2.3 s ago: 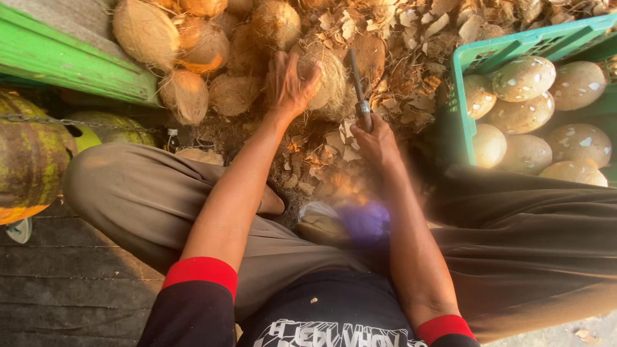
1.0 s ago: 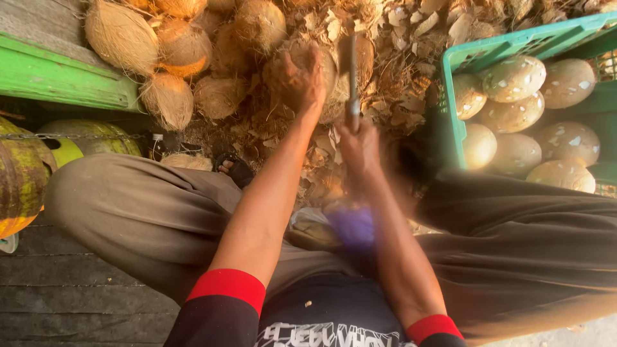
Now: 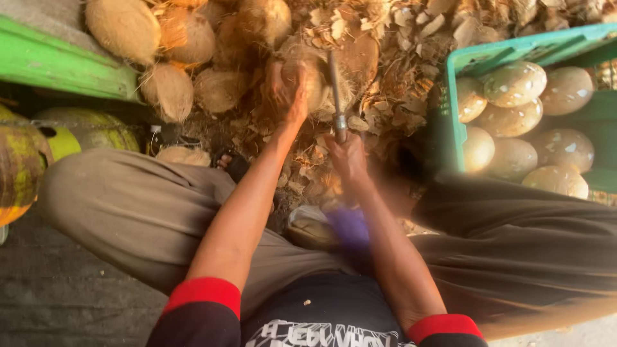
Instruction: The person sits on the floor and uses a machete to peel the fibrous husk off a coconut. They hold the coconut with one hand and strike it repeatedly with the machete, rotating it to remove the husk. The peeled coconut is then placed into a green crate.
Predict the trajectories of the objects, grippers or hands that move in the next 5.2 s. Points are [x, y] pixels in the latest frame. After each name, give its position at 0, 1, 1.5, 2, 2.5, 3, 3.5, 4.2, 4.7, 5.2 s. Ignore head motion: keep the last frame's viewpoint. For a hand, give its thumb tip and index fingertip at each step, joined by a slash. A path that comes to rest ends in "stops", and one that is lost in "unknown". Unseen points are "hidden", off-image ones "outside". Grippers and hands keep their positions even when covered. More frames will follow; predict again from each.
brown fibrous coconut: [299, 79] [300, 89] [299, 94] [297, 86] [296, 79] [285, 82] [302, 90] [295, 92] [297, 84] [299, 91]
short machete with wooden handle: [339, 116] [344, 106] [347, 93] [341, 102] [346, 105] [336, 106] [375, 97] stops
tuft of coconut husk fiber: hidden hidden hidden hidden hidden hidden hidden [333, 95] [324, 105] [331, 106]
left hand: [304, 64]/[290, 70] [300, 73]/[291, 76] [297, 72]/[280, 66] [320, 84]/[291, 49] [305, 53]/[277, 60] [279, 52]/[273, 60] [308, 60]/[286, 63] [305, 74]/[275, 61] [318, 70]/[291, 57] [319, 73]/[279, 62]
right hand: [327, 137]/[331, 149] [333, 129]/[340, 123] [337, 124]/[353, 119] [334, 127]/[340, 128] [332, 130]/[340, 132] [325, 132]/[332, 137] [371, 101]/[382, 97] [315, 112]/[316, 115] [322, 126]/[333, 125] [323, 126]/[320, 122]

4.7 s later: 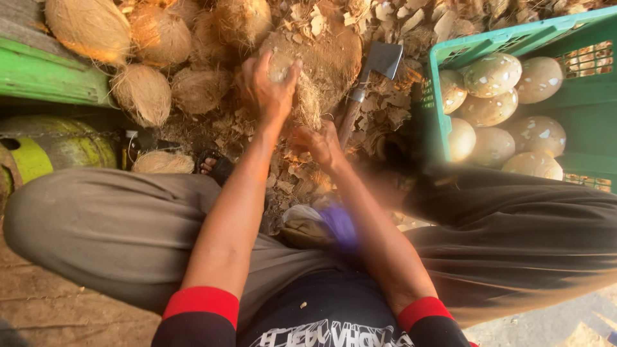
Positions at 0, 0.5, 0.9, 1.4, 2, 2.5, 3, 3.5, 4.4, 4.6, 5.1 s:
brown fibrous coconut: [280, 82] [283, 89] [268, 77] [267, 83] [261, 83] [260, 84] [282, 79] [297, 82] [294, 87] [294, 82] [290, 87]
short machete with wooden handle: [359, 93] [359, 93] [359, 93] [359, 93] [358, 95] [363, 89] [369, 79] [376, 95] [333, 113] [348, 105] [335, 114]
tuft of coconut husk fiber: [308, 102] [316, 104] [316, 142] hidden hidden hidden hidden hidden hidden hidden hidden
left hand: [300, 67]/[272, 54] [302, 71]/[260, 60] [286, 53]/[264, 62] [283, 52]/[267, 48] [278, 67]/[260, 62] [265, 57]/[238, 61] [269, 41]/[252, 52] [288, 45]/[293, 55] [270, 30]/[283, 14] [293, 36]/[279, 53] [286, 46]/[281, 57]
right hand: [307, 124]/[318, 122] [308, 124]/[305, 119] [313, 171]/[305, 170] [458, 161]/[463, 140] [333, 122]/[357, 112] [338, 118]/[358, 106] [349, 112]/[351, 100] [352, 119]/[356, 130] [324, 135]/[328, 138] [334, 128]/[339, 141] [326, 133]/[326, 132]

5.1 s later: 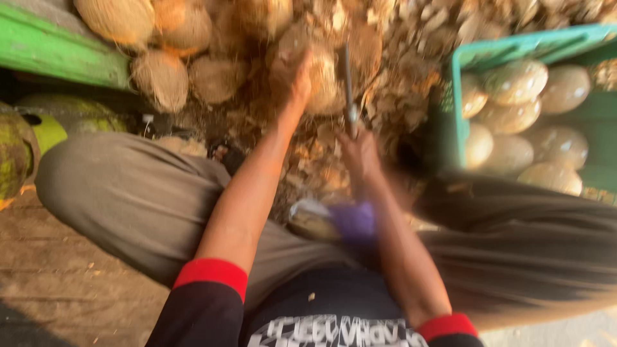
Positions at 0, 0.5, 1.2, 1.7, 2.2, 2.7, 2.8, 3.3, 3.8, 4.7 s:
short machete with wooden handle: [350, 110] [371, 91] [342, 105] [351, 105] [346, 100] [364, 96] [395, 85] [345, 102] [369, 96] [359, 96]
left hand: [305, 38]/[299, 50] [298, 42]/[296, 66] [298, 41]/[296, 57] [305, 40]/[295, 46] [293, 39]/[293, 46] [298, 40]/[301, 46] [298, 43]/[301, 49] [308, 46]/[304, 47] [307, 48]/[302, 41] [318, 50]/[309, 51]
right hand: [339, 129]/[340, 128] [352, 119]/[358, 133] [334, 123]/[336, 137] [339, 122]/[338, 121] [333, 126]/[335, 130] [342, 123]/[343, 134] [347, 111]/[352, 130] [341, 120]/[341, 126] [345, 113]/[345, 117] [344, 122]/[345, 132]

